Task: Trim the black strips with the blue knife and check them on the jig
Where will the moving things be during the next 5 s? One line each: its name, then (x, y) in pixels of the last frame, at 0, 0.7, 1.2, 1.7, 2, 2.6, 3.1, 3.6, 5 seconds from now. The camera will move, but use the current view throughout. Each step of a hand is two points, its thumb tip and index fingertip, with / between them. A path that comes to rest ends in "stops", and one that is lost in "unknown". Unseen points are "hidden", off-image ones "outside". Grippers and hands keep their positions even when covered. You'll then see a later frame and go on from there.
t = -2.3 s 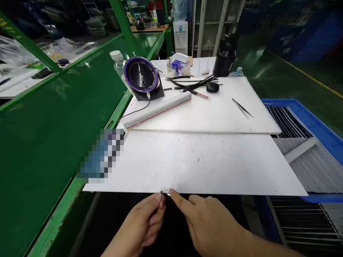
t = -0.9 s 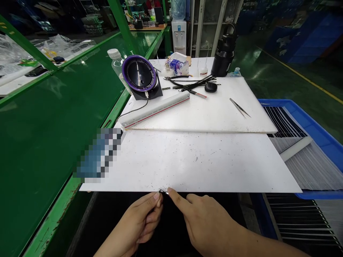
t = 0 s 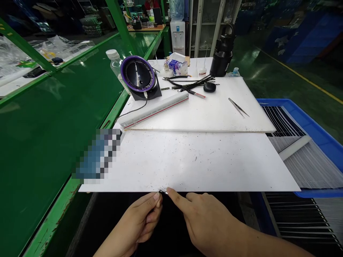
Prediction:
right hand: (187, 215)/(168, 190) (192, 219)/(170, 190) (189, 216)/(168, 190) (187, 215)/(168, 190) (188, 217)/(168, 190) (192, 219)/(169, 190) (191, 222)/(169, 192) (190, 217)/(169, 190) (195, 219)/(170, 191)

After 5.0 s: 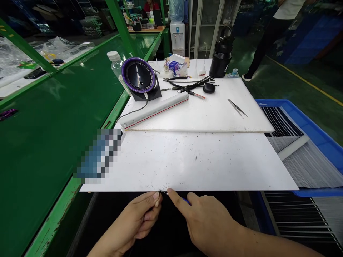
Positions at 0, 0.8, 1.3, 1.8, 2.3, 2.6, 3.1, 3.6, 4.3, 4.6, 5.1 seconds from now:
blue utility knife: (167, 193) (188, 195) (190, 193) (188, 196) (171, 195) (171, 196) (169, 194) (169, 194) (174, 192) (173, 192) (166, 192)
thin black strip: (160, 193) hidden hidden hidden (158, 199) (160, 196) (162, 193) (163, 192) (154, 206) (152, 205) (160, 192)
right hand: (195, 218)/(170, 190) (199, 211)/(182, 185) (203, 207)/(186, 180) (203, 210)/(184, 184) (193, 218)/(171, 190) (191, 220)/(170, 189) (191, 222)/(170, 189) (191, 224)/(170, 188) (194, 216)/(175, 185) (193, 215)/(173, 186) (188, 219)/(168, 186)

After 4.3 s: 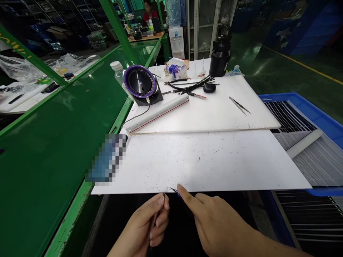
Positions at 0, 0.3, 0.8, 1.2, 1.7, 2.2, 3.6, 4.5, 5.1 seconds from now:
blue utility knife: (178, 193) (178, 193) (171, 193) (174, 190) (171, 192) (170, 191) (173, 193) stops
thin black strip: (160, 207) (158, 206) (165, 193) stops
left hand: (164, 196)/(168, 209) (164, 192)/(164, 209) (163, 192)/(162, 210) (164, 191)/(163, 209) (165, 191)/(166, 209) (166, 191)/(165, 210) (168, 190)/(166, 209) (165, 192)/(162, 209) (165, 191)/(162, 209)
right hand: (200, 217)/(179, 186) (198, 216)/(177, 187) (193, 220)/(172, 188) (193, 218)/(174, 185) (193, 218)/(172, 187) (195, 224)/(172, 187) (194, 228)/(173, 188) (192, 214)/(173, 188) (192, 216)/(172, 188)

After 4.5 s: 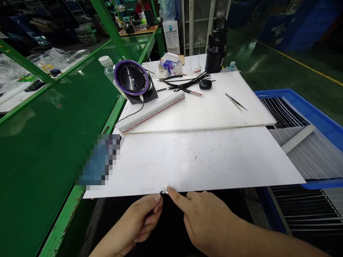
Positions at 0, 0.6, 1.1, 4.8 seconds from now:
blue utility knife: (167, 193) (169, 194) (178, 189) (194, 181)
thin black strip: (161, 193) (161, 194) (154, 218) hidden
left hand: (161, 193)/(157, 211) (161, 192)/(158, 210) (157, 208)/(152, 236) unknown
right hand: (189, 214)/(169, 189) (189, 217)/(168, 189) (198, 209)/(177, 182) (197, 193)/(182, 179)

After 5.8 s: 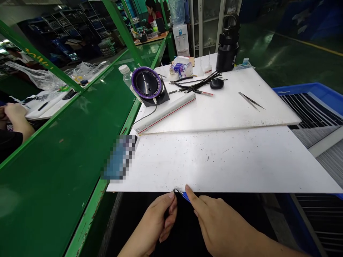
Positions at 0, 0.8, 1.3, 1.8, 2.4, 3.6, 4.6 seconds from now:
right hand: (204, 218)/(185, 188) (206, 230)/(184, 188) (208, 226)/(185, 188) (207, 220)/(187, 188) (208, 221)/(186, 187) (209, 224)/(185, 191) (208, 230)/(184, 191)

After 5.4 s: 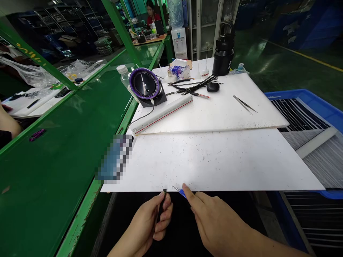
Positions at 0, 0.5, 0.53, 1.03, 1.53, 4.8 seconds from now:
blue utility knife: (183, 193) (179, 196) (179, 196) (178, 195) (182, 195) (213, 182)
thin black strip: (161, 202) (168, 207) (168, 207) (169, 196) (165, 206) (190, 161)
long white jig bar with red stripe: (161, 114) (161, 114) (161, 114) (161, 114) (161, 114) (181, 163)
left hand: (166, 191)/(167, 208) (173, 194)/(175, 210) (173, 194)/(175, 210) (172, 193)/(172, 211) (170, 195)/(172, 210) (97, 189)/(115, 175)
right hand: (200, 216)/(182, 186) (199, 222)/(180, 189) (199, 222)/(180, 189) (200, 225)/(179, 189) (201, 219)/(182, 186) unknown

